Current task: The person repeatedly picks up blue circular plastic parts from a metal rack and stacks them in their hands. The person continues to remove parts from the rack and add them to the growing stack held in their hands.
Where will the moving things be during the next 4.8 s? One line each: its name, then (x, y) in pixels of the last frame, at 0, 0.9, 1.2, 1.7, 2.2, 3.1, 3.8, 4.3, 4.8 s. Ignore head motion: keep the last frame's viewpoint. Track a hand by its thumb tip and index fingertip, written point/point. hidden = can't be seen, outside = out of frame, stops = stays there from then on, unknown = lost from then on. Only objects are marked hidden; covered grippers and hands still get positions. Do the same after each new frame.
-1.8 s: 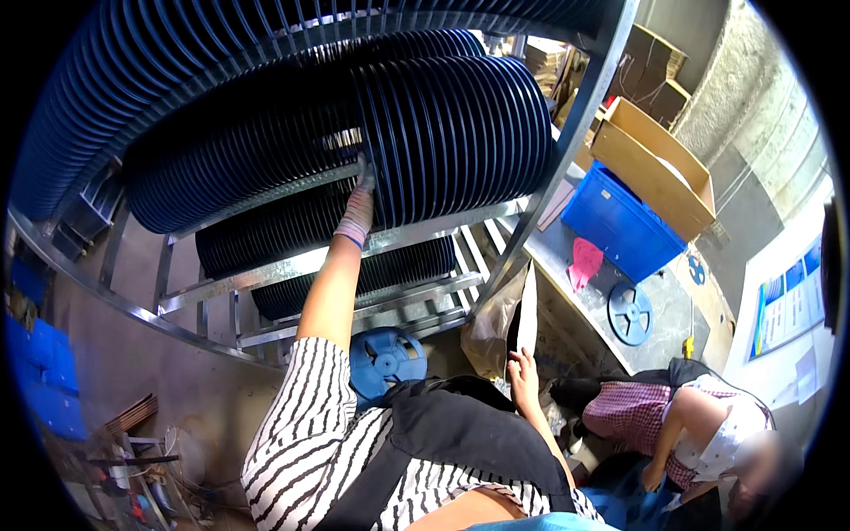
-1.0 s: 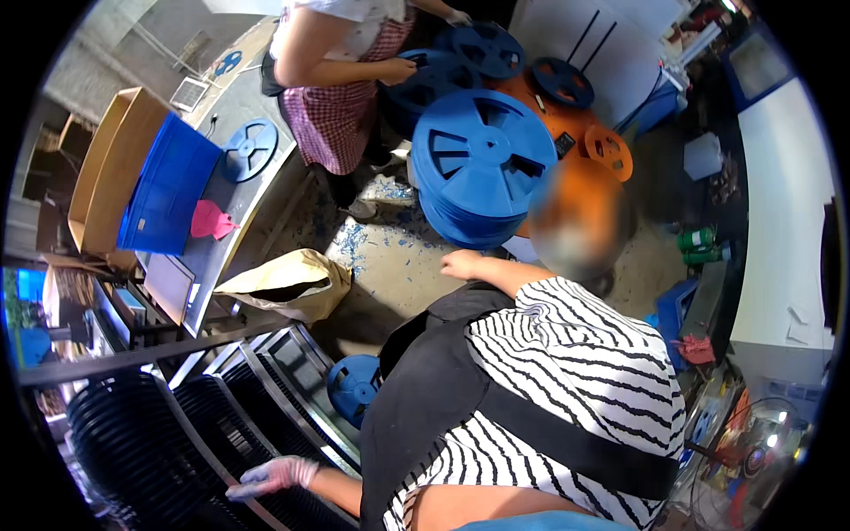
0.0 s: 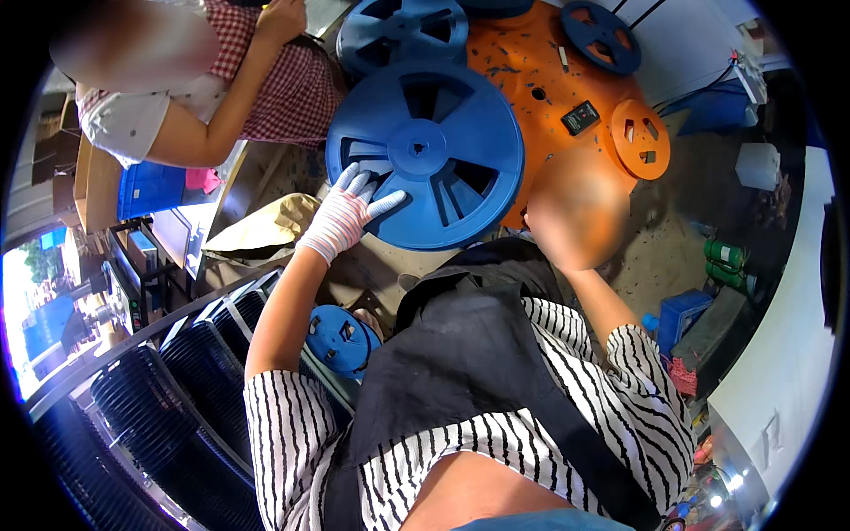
stack of blue plastic reels: (420, 150) (430, 128) (393, 168) (273, 341) (264, 402) (318, 453) (354, 473) (349, 473) (345, 473)
blue plastic reel: hidden hidden hidden hidden hidden (247, 423) (174, 445) (160, 455) (167, 452)
left hand: (364, 219)/(404, 195) (382, 232)/(442, 240) (348, 318)/(404, 333) (271, 388)/(261, 383) (293, 445)/(296, 446) (325, 475)/(326, 471) (371, 494)/(370, 489) (366, 492)/(364, 487) (361, 492)/(359, 486)
right hand: (530, 216)/(530, 214) (496, 192)/(507, 173) (487, 189)/(501, 168) (377, 277)/(359, 255) (325, 366)/(285, 373) (198, 364)/(216, 372) (154, 406)/(167, 414) (155, 432)/(167, 432) (164, 436)/(150, 440)

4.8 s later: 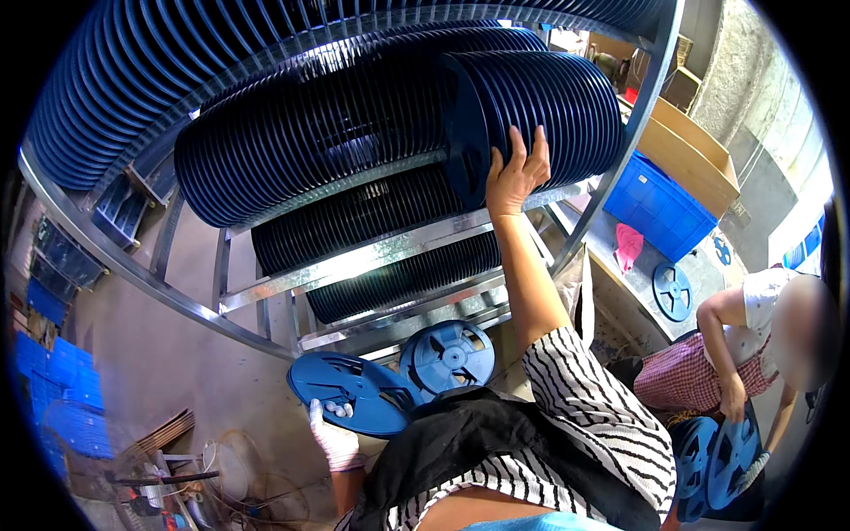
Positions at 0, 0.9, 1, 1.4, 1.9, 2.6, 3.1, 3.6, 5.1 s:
stack of blue plastic reels: (353, 393) (377, 378) (388, 371) (422, 350) (357, 342) (370, 426) (361, 411) (353, 393) (407, 323)
blue plastic reel: hidden hidden hidden hidden (459, 356) (446, 272) (497, 147) (466, 119) hidden
left hand: (312, 400)/(323, 401) (303, 442)/(329, 441) (302, 443)/(327, 438) (317, 429)/(338, 421) (334, 391)/(359, 385) (332, 418)/(333, 418) (332, 403)/(332, 405) (327, 383)/(327, 384) (317, 413)/(332, 429)
right hand: (496, 149)/(512, 128) (464, 419)/(439, 388) (476, 410)/(454, 387) (522, 380)/(509, 379) (550, 400)/(536, 366) (551, 261)/(542, 277) (556, 191)/(539, 190) (491, 148)/(500, 130) (509, 377)/(490, 344)

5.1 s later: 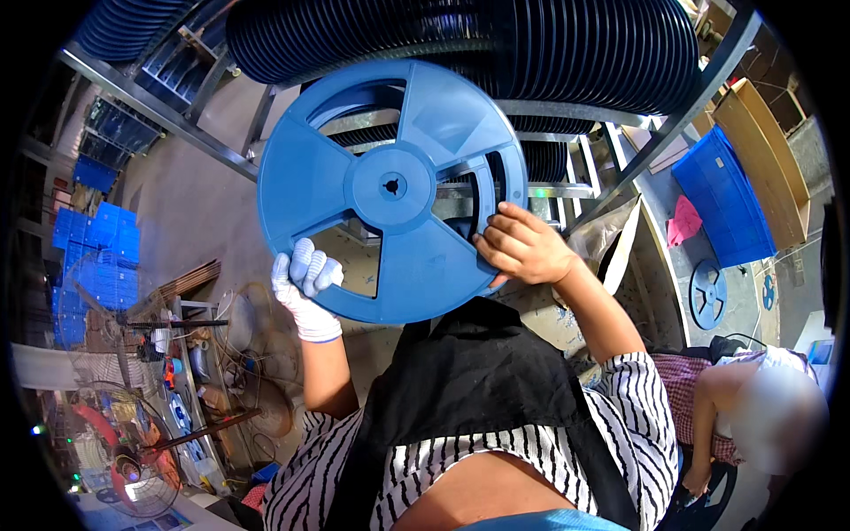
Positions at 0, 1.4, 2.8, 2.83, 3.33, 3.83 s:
stack of blue plastic reels: (392, 187) (335, 261) (339, 234) (341, 232) (353, 234) (399, 171)
blue plastic reel: hidden (460, 102) outside outside (499, 20) hidden
left hand: (279, 254)/(291, 274) (302, 264)/(313, 257) (322, 230)/(323, 215) (323, 229)/(324, 213) (333, 238)/(335, 218) (277, 214)/(287, 229)
right hand: (489, 283)/(479, 240) (603, 152)/(554, 154) (546, 31)/(538, 35) (540, 27)/(536, 29) (514, 90)/(515, 58) (534, 192)/(515, 168)

